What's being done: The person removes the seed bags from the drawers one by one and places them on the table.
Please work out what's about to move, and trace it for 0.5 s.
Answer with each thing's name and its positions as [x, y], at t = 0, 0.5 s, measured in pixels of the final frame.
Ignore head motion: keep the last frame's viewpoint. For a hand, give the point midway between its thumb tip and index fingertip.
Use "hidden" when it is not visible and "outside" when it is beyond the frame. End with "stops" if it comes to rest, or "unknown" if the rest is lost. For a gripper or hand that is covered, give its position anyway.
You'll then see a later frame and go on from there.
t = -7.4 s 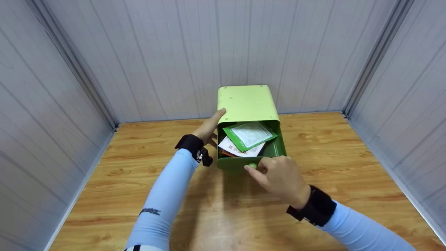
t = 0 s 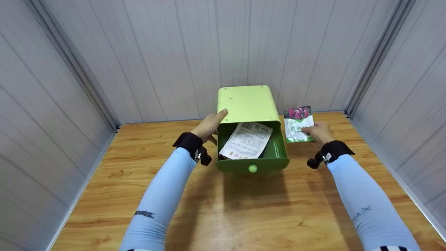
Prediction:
green seed bag with pink flower picture: [299, 125] [296, 135]
right hand: [299, 127] [297, 137]

